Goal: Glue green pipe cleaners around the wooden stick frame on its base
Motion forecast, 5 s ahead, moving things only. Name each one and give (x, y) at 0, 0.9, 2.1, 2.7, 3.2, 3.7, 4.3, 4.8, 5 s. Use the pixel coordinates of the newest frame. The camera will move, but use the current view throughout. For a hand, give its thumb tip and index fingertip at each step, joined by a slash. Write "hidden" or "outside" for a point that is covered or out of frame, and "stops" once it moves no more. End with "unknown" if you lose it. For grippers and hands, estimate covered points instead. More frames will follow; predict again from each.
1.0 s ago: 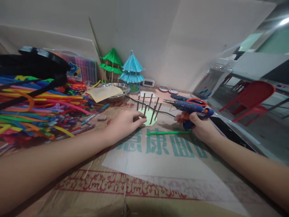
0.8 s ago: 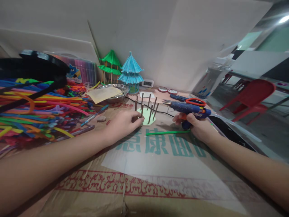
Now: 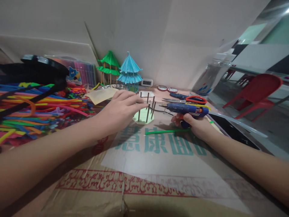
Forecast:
blue hot glue gun: (185, 109) (185, 110) (183, 112) (181, 119) (175, 122) (169, 124) (168, 124) (166, 126) (166, 126)
left hand: (138, 110)/(148, 106) (134, 111)/(149, 105) (142, 112)/(140, 87) (140, 116)/(140, 98) (136, 114)/(139, 103) (139, 119)/(142, 118) (141, 121)/(143, 121) stops
right hand: (183, 114)/(174, 120) (182, 115)/(174, 121) (179, 117)/(172, 122) (174, 125)/(171, 125) unknown

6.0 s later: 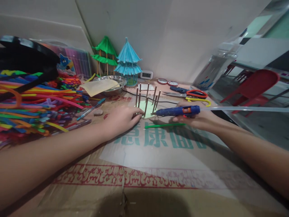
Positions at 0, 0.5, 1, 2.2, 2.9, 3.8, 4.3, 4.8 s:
blue hot glue gun: (177, 112) (176, 112) (176, 112) (176, 108) (174, 108) (178, 74) (159, 79) (158, 78)
left hand: (141, 115)/(143, 115) (140, 115)/(142, 115) (140, 115)/(142, 115) (135, 112)/(137, 113) stops
right hand: (171, 119)/(179, 117) (171, 119)/(179, 117) (170, 120)/(178, 118) (171, 114)/(176, 113) (169, 114)/(174, 114) (173, 79)/(171, 85) (156, 86)/(158, 85) (171, 106)/(170, 105)

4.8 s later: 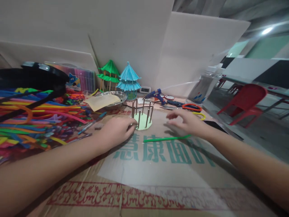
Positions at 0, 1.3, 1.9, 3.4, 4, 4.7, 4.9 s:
green pipe cleaner: (174, 139) (153, 128) (152, 125) (157, 121) (157, 125) (151, 123) (151, 122)
right hand: (168, 120)/(167, 118) (157, 128)/(155, 130) (156, 125)/(154, 126) (157, 115)/(155, 113) (158, 127)/(158, 124) (152, 119)/(146, 116) (152, 120)/(144, 118)

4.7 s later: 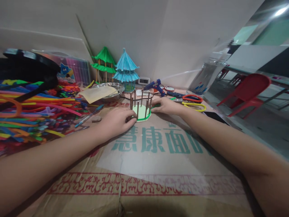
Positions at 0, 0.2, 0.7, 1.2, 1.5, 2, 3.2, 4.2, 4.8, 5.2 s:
wooden stick frame on pale green base: (141, 110) (141, 110) (146, 114) stops
green pipe cleaner: (149, 115) (150, 114) (155, 120) (155, 119) (155, 119) (154, 119) (154, 119) (158, 116) (152, 121) (152, 121)
left hand: (136, 119)/(135, 119) (136, 119)/(135, 120) (136, 120)/(136, 120) (137, 119)/(135, 120) (130, 105)/(134, 96) (129, 105)/(139, 94) (137, 120)/(136, 98) (136, 119)/(136, 119) stops
right hand: (151, 111)/(145, 108) (151, 112)/(143, 110) (158, 119)/(154, 116) (157, 118)/(155, 112) (157, 118)/(155, 114) (156, 118)/(154, 114) (156, 118)/(154, 114) (157, 118)/(157, 114) (148, 131)/(144, 126) (151, 127)/(152, 128)

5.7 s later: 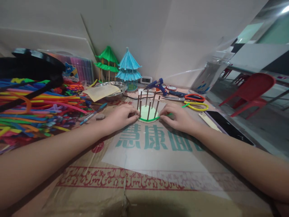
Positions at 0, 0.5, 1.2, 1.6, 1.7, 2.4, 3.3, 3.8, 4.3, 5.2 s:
left hand: (138, 116)/(139, 118) (138, 117)/(138, 118) (138, 117)/(139, 119) (139, 117)/(138, 118) (138, 117)/(138, 118) (137, 117)/(136, 116) (143, 124)/(143, 123) (143, 125)/(144, 122) (136, 115)/(132, 119) (136, 117)/(138, 116)
right hand: (161, 117)/(161, 118) (158, 116)/(155, 117) (156, 116)/(153, 118) (156, 117)/(154, 118) (157, 117)/(154, 118) (156, 116)/(154, 118) (156, 124)/(150, 123) (154, 124)/(149, 123) (160, 119)/(161, 122) (157, 117)/(155, 116)

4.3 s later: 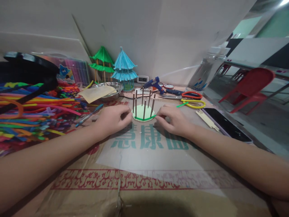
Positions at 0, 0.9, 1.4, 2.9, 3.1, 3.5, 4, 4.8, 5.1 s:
blue hot glue gun: (154, 83) (154, 83) (154, 83) (154, 83) (153, 83) (156, 77) (178, 105) (163, 119) (163, 119)
green pipe cleaner: (154, 117) (153, 117) (160, 112) (168, 144) (168, 144) (169, 145) (164, 144) stops
left hand: (131, 115)/(128, 119) (132, 117)/(134, 116) (133, 117)/(134, 116) (136, 120)/(136, 119) (135, 119)/(136, 120) (135, 120)/(136, 120) (133, 119)/(135, 119) stops
right hand: (156, 118)/(157, 121) (153, 116)/(151, 116) (154, 115)/(155, 113) (159, 94)/(159, 87) (155, 91)/(156, 87) (158, 86)/(159, 83) (170, 110)/(169, 111) (159, 127)/(166, 124) (160, 127)/(167, 124)

